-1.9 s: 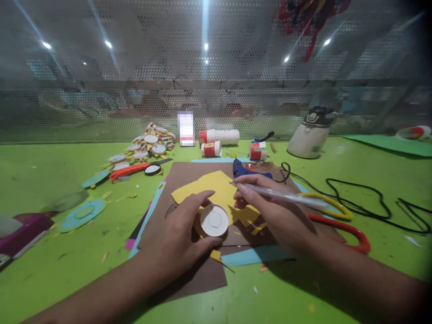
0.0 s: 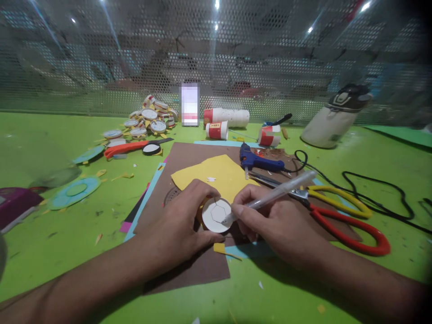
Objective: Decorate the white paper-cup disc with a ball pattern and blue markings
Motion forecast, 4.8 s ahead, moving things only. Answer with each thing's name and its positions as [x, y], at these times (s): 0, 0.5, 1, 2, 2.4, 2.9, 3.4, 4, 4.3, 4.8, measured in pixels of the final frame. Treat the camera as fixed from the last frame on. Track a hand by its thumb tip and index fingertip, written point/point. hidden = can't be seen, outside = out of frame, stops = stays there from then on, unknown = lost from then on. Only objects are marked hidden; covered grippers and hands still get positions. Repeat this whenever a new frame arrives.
right hand: [231, 207]/[239, 217] [230, 205]/[238, 214] [231, 207]/[239, 216] [231, 209]/[238, 218] [231, 210]/[238, 217] [230, 208]/[238, 217] [230, 210]/[238, 218] [234, 221]/[239, 224] [233, 210]/[240, 218] [231, 213]/[238, 220]

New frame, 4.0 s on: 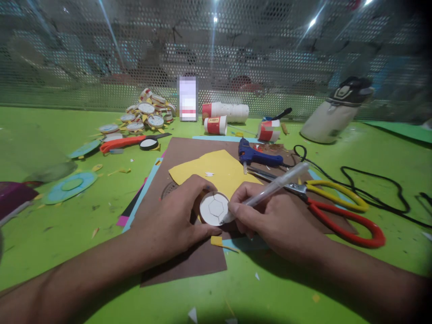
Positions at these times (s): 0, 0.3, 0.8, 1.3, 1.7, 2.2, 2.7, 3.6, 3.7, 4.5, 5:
white paper-cup disc with ball pattern: [215, 209] [215, 209] [215, 209] [215, 209] [216, 210] [215, 209] [215, 209] [214, 209] [216, 209] [220, 204] [216, 198]
translucent white pen: [264, 193] [265, 190] [265, 191] [263, 195] [264, 193] [263, 194] [265, 191] [262, 195] [271, 187] [281, 189] [279, 192]
left hand: [219, 228]/[213, 199] [216, 224]/[215, 197] [214, 223]/[217, 198] [214, 222]/[218, 197] [213, 222]/[219, 198] [213, 222]/[219, 196] [212, 222]/[218, 198] [213, 223]/[218, 197] [214, 222]/[220, 198] [218, 218]/[221, 189] [216, 214]/[215, 183]
right hand: [232, 214]/[236, 217] [231, 204]/[238, 211] [229, 206]/[236, 213] [230, 213]/[235, 218] [228, 208]/[235, 214] [229, 210]/[235, 214] [226, 202]/[233, 212] [229, 210]/[237, 216] [234, 195]/[244, 207] [230, 193]/[231, 187] [229, 194]/[230, 190]

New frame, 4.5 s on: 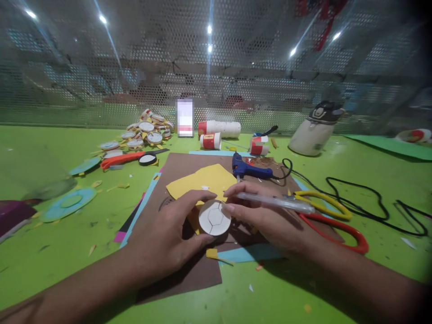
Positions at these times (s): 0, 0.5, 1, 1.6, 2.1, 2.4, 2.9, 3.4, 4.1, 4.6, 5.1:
translucent white pen: [269, 201] [267, 203] [273, 186] [258, 204] [260, 205] [269, 196] [263, 197] [257, 204] stops
left hand: [213, 231]/[215, 202] [211, 226]/[210, 196] [209, 231]/[210, 202] [211, 231]/[214, 205] [212, 230]/[216, 208] [212, 229]/[216, 207] [212, 230]/[215, 207] stops
right hand: [223, 205]/[225, 200] [223, 207]/[224, 202] [239, 181]/[232, 201] [220, 210]/[226, 220] [220, 213]/[225, 223] [228, 199]/[236, 211] [229, 199]/[237, 216] [222, 208]/[230, 221] stops

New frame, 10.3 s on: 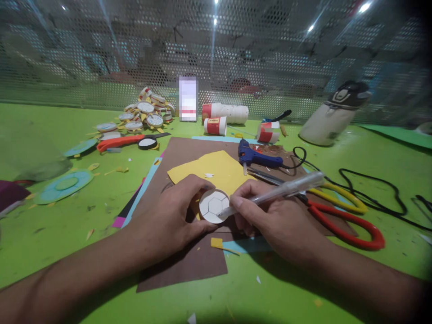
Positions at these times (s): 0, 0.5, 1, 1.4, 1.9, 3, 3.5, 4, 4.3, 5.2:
white paper-cup disc with ball pattern: [215, 206] [215, 206] [215, 207] [215, 207] [215, 207] [222, 210] [217, 200] stops
translucent white pen: [269, 195] [269, 195] [268, 196] [269, 195] [268, 196] [277, 198] [281, 198] [276, 179] [267, 188] [266, 192]
left hand: [213, 218]/[213, 196] [213, 218]/[212, 196] [213, 220]/[212, 196] [213, 219]/[213, 196] [213, 219]/[214, 195] [217, 220]/[233, 193] [218, 216]/[216, 185] [213, 217]/[219, 193] stops
right hand: [229, 199]/[237, 214] [230, 201]/[238, 215] [230, 204]/[238, 217] [231, 201]/[240, 216] [229, 201]/[237, 215] [231, 194]/[228, 191] [227, 195]/[231, 194] [241, 176]/[235, 199] [228, 189]/[234, 202] [226, 196]/[232, 206]

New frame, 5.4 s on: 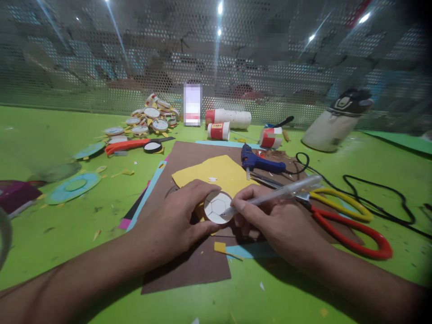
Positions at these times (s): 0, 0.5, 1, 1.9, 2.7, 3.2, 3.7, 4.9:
translucent white pen: [270, 197] [270, 197] [269, 198] [270, 197] [272, 194] [280, 186] [291, 190] [279, 201]
right hand: [230, 200]/[237, 211] [231, 202]/[236, 214] [232, 204]/[237, 216] [231, 203]/[235, 215] [234, 198]/[241, 211] [242, 182]/[244, 197] [244, 181]/[238, 187] [236, 199]/[232, 188]

